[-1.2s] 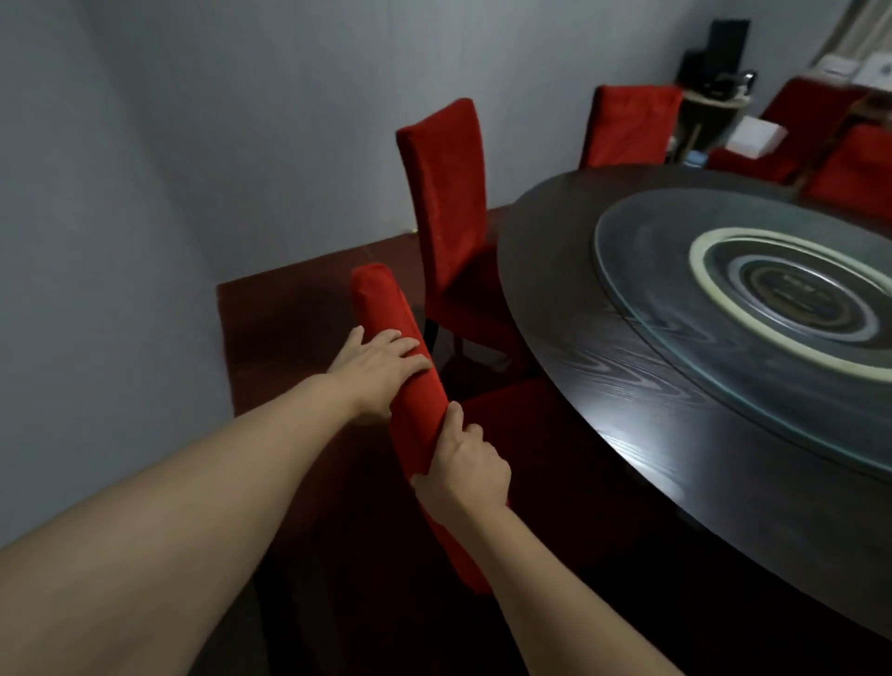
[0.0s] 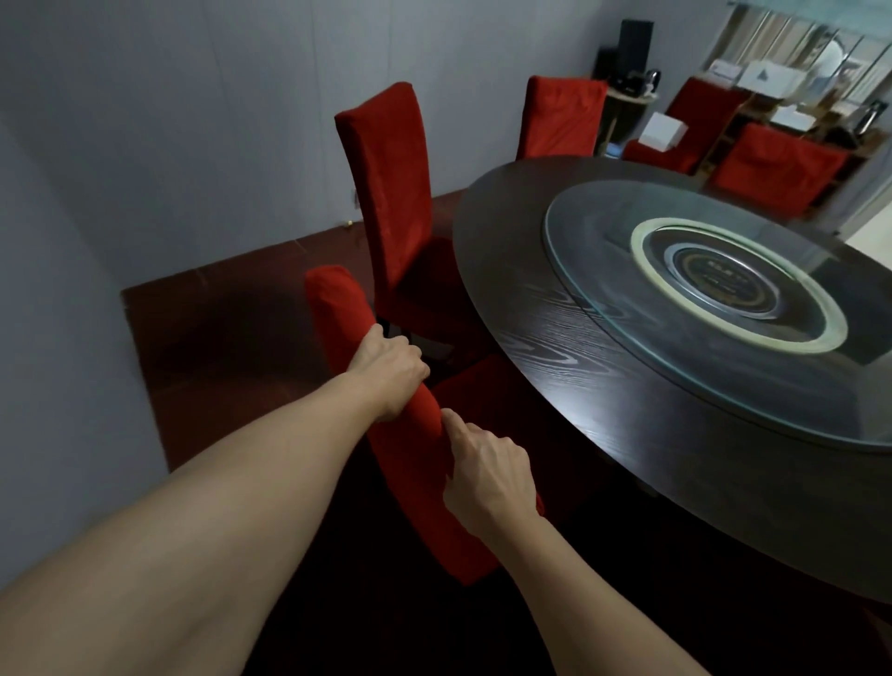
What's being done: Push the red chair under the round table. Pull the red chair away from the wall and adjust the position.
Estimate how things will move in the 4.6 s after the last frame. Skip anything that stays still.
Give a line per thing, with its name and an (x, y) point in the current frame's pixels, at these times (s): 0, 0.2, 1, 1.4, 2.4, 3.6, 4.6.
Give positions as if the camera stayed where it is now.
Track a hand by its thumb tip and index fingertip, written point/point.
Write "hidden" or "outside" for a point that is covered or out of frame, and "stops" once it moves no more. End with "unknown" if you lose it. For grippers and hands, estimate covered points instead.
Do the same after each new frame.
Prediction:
red high-back chair: (411, 439) (392, 424) (384, 419) (415, 451) stops
left hand: (398, 381)/(416, 373) (384, 355)/(397, 354) (353, 398)/(393, 340) (428, 466)/(464, 388) outside outside outside
right hand: (445, 457)/(438, 400) (427, 438)/(416, 387) (373, 412)/(422, 363) (507, 463)/(540, 398) outside outside outside

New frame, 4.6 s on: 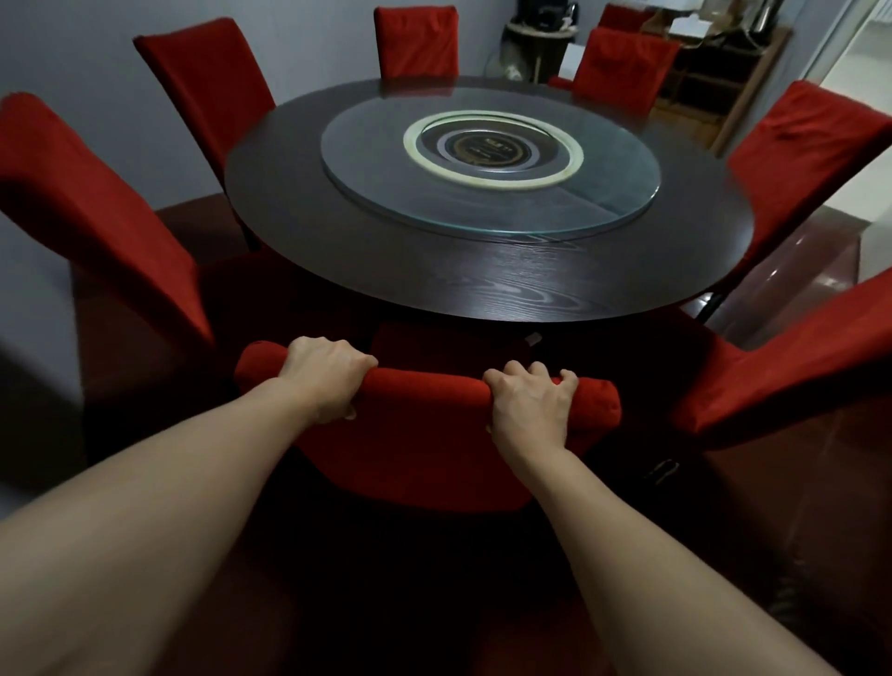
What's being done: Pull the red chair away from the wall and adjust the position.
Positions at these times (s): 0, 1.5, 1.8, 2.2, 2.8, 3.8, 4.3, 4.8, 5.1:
red high-back chair: (425, 432) (389, 438) stops
red high-back chair: (801, 365) (801, 365) (801, 365) (801, 365) (801, 365) (782, 353) (772, 364) (750, 368) (756, 353)
left hand: (359, 408)/(370, 370) (570, 474)/(563, 370) (779, 496)/(743, 393) outside outside outside outside outside outside
right hand: (493, 403)/(484, 380) (667, 515)/(683, 397) outside outside outside outside outside outside outside

